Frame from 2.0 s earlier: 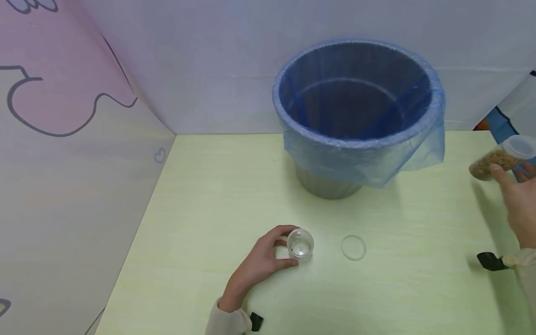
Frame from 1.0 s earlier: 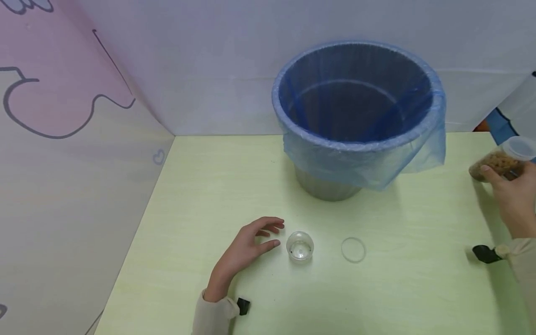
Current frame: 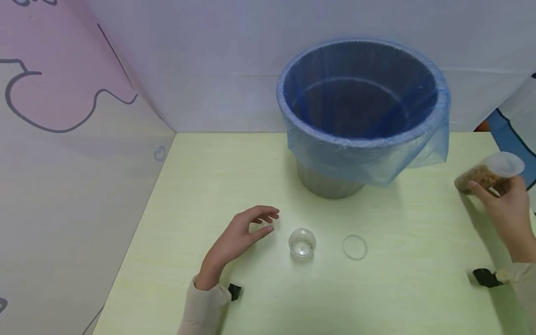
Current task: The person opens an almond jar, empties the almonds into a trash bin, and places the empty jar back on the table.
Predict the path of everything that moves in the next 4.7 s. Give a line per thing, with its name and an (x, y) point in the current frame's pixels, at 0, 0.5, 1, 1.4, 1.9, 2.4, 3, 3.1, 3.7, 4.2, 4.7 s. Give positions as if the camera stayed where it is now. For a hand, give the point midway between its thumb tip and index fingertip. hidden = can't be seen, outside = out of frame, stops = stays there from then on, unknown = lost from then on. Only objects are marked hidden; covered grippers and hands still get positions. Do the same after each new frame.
clear jar of almonds: (487, 174) (484, 181) (465, 192) (450, 199) (429, 204) (408, 210) (383, 214) (378, 214) (360, 218) (353, 222) (349, 220)
translucent white screw lid: (506, 164) (505, 169) (484, 183) (467, 191) (438, 195) (412, 202) (384, 208) (378, 209) (357, 213) (342, 217) (337, 216)
left hand: (275, 220) (277, 215) (282, 215) (282, 214) (286, 212) (295, 211) (306, 217) (308, 218) (320, 218) (328, 222) (331, 221)
right hand: (480, 172) (479, 178) (457, 193) (442, 198) (424, 205) (407, 214) (383, 222) (379, 223) (364, 226) (353, 225) (348, 224)

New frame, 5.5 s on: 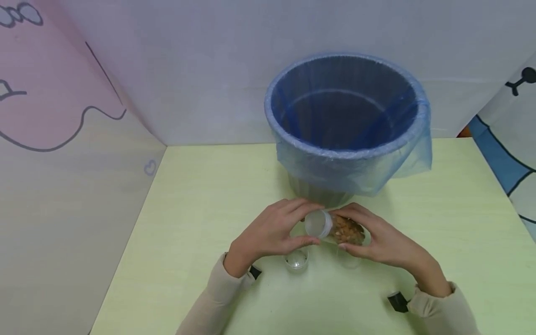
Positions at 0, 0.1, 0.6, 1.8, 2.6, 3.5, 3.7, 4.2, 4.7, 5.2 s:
clear jar of almonds: (338, 228) (337, 228) (337, 231) (332, 231) (326, 223) (332, 225) stops
translucent white screw lid: (317, 224) (317, 224) (317, 226) (311, 226) (304, 217) (310, 218) stops
left hand: (320, 227) (321, 227) (321, 228) (316, 230) (308, 221) (310, 223) (310, 223) (306, 224) (307, 220) (311, 223)

